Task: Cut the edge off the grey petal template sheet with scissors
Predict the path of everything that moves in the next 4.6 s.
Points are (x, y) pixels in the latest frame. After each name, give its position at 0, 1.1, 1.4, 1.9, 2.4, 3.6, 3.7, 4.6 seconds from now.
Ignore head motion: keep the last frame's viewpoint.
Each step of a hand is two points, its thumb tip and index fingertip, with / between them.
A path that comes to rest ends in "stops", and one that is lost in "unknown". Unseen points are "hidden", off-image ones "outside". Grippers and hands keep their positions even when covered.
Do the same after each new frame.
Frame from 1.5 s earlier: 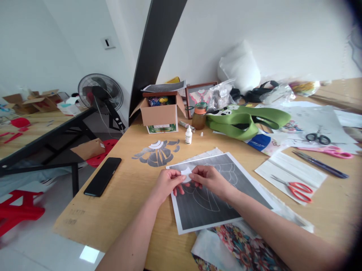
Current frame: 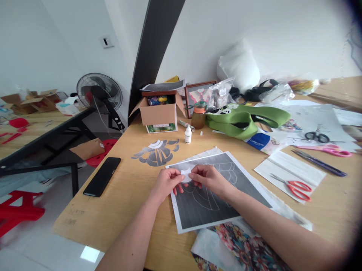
grey paper petal piece with white back: (186, 175) (186, 176) (186, 176) (187, 175) (187, 174) (176, 166) (176, 166) (170, 171)
left hand: (188, 176)/(183, 180) (181, 166)/(183, 175) (182, 167)/(183, 175) (186, 176)/(185, 180) (184, 181)/(188, 181) (177, 168)/(174, 169) (177, 169)/(174, 170) (176, 175)/(176, 175)
right hand: (187, 176)/(192, 179) (189, 172)/(193, 177) (189, 172)/(193, 177) (189, 170)/(194, 177) (190, 169)/(194, 176) (190, 177)/(190, 180) (189, 184)/(188, 186) (188, 195)/(181, 193)

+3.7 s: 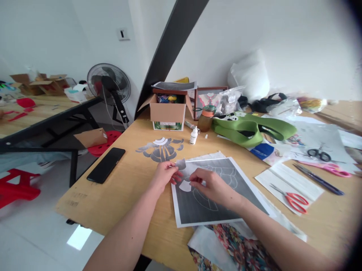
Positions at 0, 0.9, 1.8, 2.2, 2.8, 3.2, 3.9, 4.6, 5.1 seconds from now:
grey paper petal piece with white back: (180, 164) (174, 168) (180, 164) (182, 164) (176, 158) (175, 158) (176, 158) (171, 162) (175, 158)
grey paper petal piece with white back: (185, 186) (179, 185) (191, 164) (187, 154) (182, 156) (182, 158) (179, 159) (179, 162) (162, 155)
left hand: (181, 167)/(177, 167) (179, 172)/(179, 173) (179, 167)/(176, 167) (181, 167)/(180, 165) (178, 161)/(176, 163) (176, 160)/(174, 162) (175, 161)/(176, 161) (174, 162)/(175, 164) (169, 163)/(174, 164)
right hand: (192, 182)/(191, 184) (189, 193)/(182, 190) (195, 164)/(193, 160) (189, 154)/(192, 152) (184, 157)/(188, 155) (183, 160)/(187, 157) (180, 162)/(184, 160) (184, 163)/(187, 163) unknown

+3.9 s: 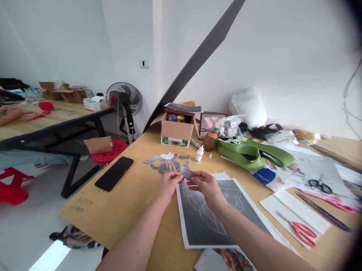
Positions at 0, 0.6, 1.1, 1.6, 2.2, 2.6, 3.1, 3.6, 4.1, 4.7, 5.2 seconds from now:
grey paper petal piece with white back: (189, 174) (188, 176) (170, 168) (158, 162) (156, 163) (155, 164) stops
left hand: (185, 175)/(184, 176) (183, 177)/(184, 178) (181, 176)/(185, 178) (177, 173)/(180, 175) stops

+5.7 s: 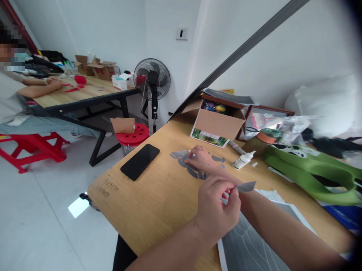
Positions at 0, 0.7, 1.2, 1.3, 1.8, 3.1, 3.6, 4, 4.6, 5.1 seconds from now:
grey paper petal piece with white back: (246, 187) (247, 187) (247, 187) (247, 187) (247, 187) (247, 187) (247, 187) (211, 166) (178, 145) (179, 148)
left hand: (235, 190)/(239, 195) (236, 190)/(240, 196) (236, 190)/(240, 196) (236, 190)/(240, 196) (235, 190)/(241, 197) (235, 191)/(240, 196) (236, 192)/(240, 197) (210, 170)/(211, 171) (180, 149)/(177, 150) (181, 151)/(177, 153)
right hand: (185, 160)/(189, 159) (187, 159)/(186, 159) (186, 160)/(186, 158) (186, 160)/(186, 158) (186, 160)/(186, 159) (191, 156)/(182, 156) (189, 154)/(182, 155) (202, 148)/(198, 150) (194, 157)/(193, 158) (187, 161)/(190, 161)

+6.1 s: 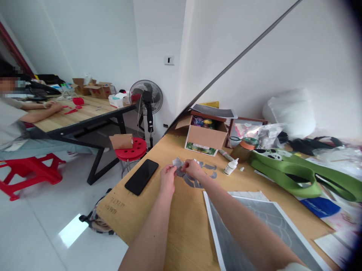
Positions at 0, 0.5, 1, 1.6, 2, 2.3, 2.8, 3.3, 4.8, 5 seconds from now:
grey paper petal piece with white back: (176, 163) (178, 163) (178, 163) (178, 163) (178, 163) (178, 163) (183, 166) (180, 171) stops
grey paper petal piece with white back: (180, 172) (205, 155) (208, 163) (209, 169) (208, 169) (207, 168) hidden hidden hidden hidden
left hand: (178, 166)/(175, 167) (178, 166)/(175, 167) (177, 167)/(174, 166) (178, 167)/(175, 167) (178, 167)/(175, 167) (179, 167)/(176, 167) (181, 169)/(180, 167) (175, 174)/(178, 170) (177, 179)/(183, 177) (177, 178)/(182, 175)
right hand: (184, 171)/(184, 170) (202, 160)/(202, 159) (205, 166)/(205, 164) (208, 165)/(207, 165) (214, 171)/(210, 172) (213, 171)/(209, 170) (186, 163)/(185, 163) (185, 165)/(186, 168) (192, 163)/(187, 163) (194, 166)/(186, 164)

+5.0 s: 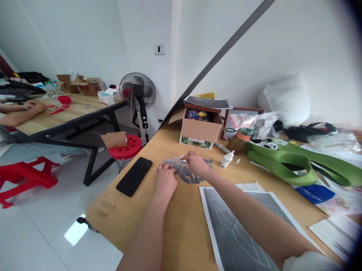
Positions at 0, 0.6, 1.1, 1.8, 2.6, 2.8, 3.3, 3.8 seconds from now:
right hand: (189, 161)/(181, 159) (188, 163)/(181, 163) (194, 160)/(185, 158) (230, 179)/(218, 174) (213, 165)/(204, 161) (212, 164)/(204, 163) (213, 165)/(204, 162) (213, 169)/(203, 166)

